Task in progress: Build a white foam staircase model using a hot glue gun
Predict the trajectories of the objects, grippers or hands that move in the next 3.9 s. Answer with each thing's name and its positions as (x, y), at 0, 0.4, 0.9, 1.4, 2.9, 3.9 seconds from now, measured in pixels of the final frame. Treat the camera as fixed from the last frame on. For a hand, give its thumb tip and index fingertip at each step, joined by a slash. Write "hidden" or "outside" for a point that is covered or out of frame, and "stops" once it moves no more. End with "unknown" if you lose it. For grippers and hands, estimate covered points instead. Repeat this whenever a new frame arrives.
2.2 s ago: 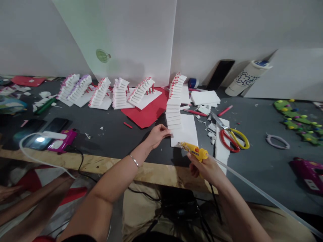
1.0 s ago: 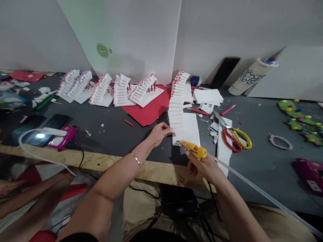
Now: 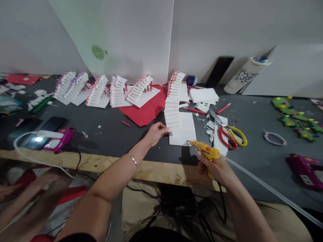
yellow hot glue gun: (207, 151) (193, 150) (190, 150) (198, 150) (203, 151) (222, 144)
plain white foam staircase: (172, 116) (172, 117) (172, 117) (172, 117) (172, 117) (180, 118)
right hand: (196, 151)/(200, 169) (181, 150)/(186, 167) (178, 151)/(184, 168) (186, 151)/(192, 169) (190, 153)/(197, 169) (204, 142)/(204, 143)

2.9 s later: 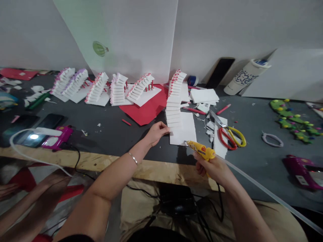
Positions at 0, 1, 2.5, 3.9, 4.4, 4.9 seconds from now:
yellow hot glue gun: (203, 151) (223, 144) hidden hidden hidden (196, 138)
plain white foam staircase: (174, 116) (181, 117) (179, 123) stops
left hand: (171, 129)/(165, 129) (173, 134)/(169, 132) (171, 137)/(169, 138) stops
right hand: (191, 153)/(197, 169) (205, 142)/(205, 143) unknown

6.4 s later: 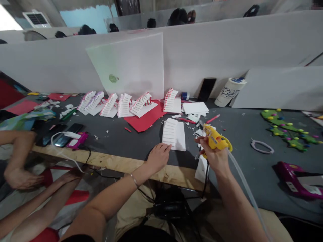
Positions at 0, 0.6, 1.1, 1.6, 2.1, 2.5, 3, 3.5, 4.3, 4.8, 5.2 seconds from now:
yellow hot glue gun: (215, 139) (225, 141) (229, 140) (227, 139) (233, 140) (241, 141) (242, 142) (238, 144) (243, 148) stops
plain white foam staircase: (170, 132) (170, 132) (169, 133) (165, 136) (149, 141) stops
white foam base plate: (179, 136) (179, 136) (179, 135) (175, 140) (161, 148) stops
short red stick: (128, 129) (128, 129) (128, 129) (128, 129) (128, 129) (128, 129) (128, 129) (128, 129) (128, 129) (128, 130) (144, 132)
left hand: (167, 154)/(172, 146) (167, 154)/(171, 147) (186, 159)/(185, 147) (185, 170)/(182, 154) (170, 175)/(170, 161) (160, 173)/(161, 161) (157, 172)/(159, 161) (156, 173)/(159, 162) (143, 165)/(148, 159) (126, 133)/(128, 133) (143, 135)/(145, 135)
right hand: (199, 139)/(203, 140) (211, 141)/(210, 143) (214, 141)/(214, 142) (217, 142)/(220, 143) (226, 146)/(231, 146) (235, 146)/(240, 146) (239, 147)/(244, 148) (236, 149)/(240, 148) (194, 151)/(200, 158) (194, 151)/(194, 154) (192, 152)/(191, 154)

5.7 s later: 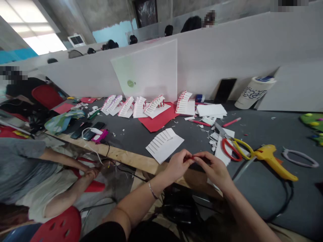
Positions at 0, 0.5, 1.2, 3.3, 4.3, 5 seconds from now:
short red stick: (192, 157) (209, 164) (208, 165) hidden (195, 147) (198, 146)
large red paper sheet: (158, 118) (158, 118) (158, 118) hidden (282, 124) (255, 138)
left hand: (194, 160)/(192, 160) (209, 165)/(206, 164) (211, 170)/(206, 168) (210, 169)/(210, 168) (200, 140)/(202, 145) (198, 145)/(200, 146)
right hand: (194, 157)/(192, 158) (207, 118)/(204, 119) (206, 104)/(208, 107) unknown

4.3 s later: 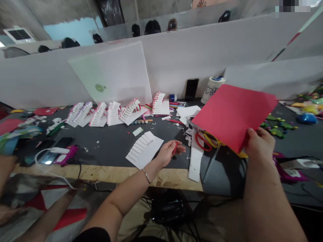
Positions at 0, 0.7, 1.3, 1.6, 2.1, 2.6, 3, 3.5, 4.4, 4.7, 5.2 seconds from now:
plain white foam staircase: (140, 146) (140, 146) (144, 141) (145, 142) (152, 143) (154, 141) (153, 141) stops
short red stick: (175, 149) (175, 148) (169, 137) (164, 138) (171, 139) (166, 136) (165, 138) (167, 138) (166, 145) (165, 146) (167, 145)
large red paper sheet: (235, 116) (219, 131) stops
left hand: (178, 141)/(180, 145) (176, 147)/(178, 147) (148, 149)/(140, 133) (147, 151)/(141, 135) (153, 156)/(153, 133) (156, 148)/(152, 131) (156, 148)/(152, 130) (156, 148)/(152, 130) (156, 150)/(152, 132) stops
right hand: (247, 129)/(249, 127) (175, 150)/(174, 150) (169, 136)/(168, 137) (164, 138)/(165, 138) (170, 139)/(170, 140) (165, 140)/(165, 139) (165, 142)/(164, 140) (166, 141)/(166, 141) (166, 148)/(166, 147) stops

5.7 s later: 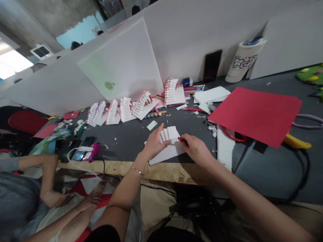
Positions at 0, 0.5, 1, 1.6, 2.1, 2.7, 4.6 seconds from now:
left hand: (172, 143)/(163, 124) (171, 141)/(162, 124) (172, 142)/(162, 124) (172, 142)/(163, 124) (173, 144)/(162, 124) (146, 152)/(140, 141) (167, 160)/(164, 171)

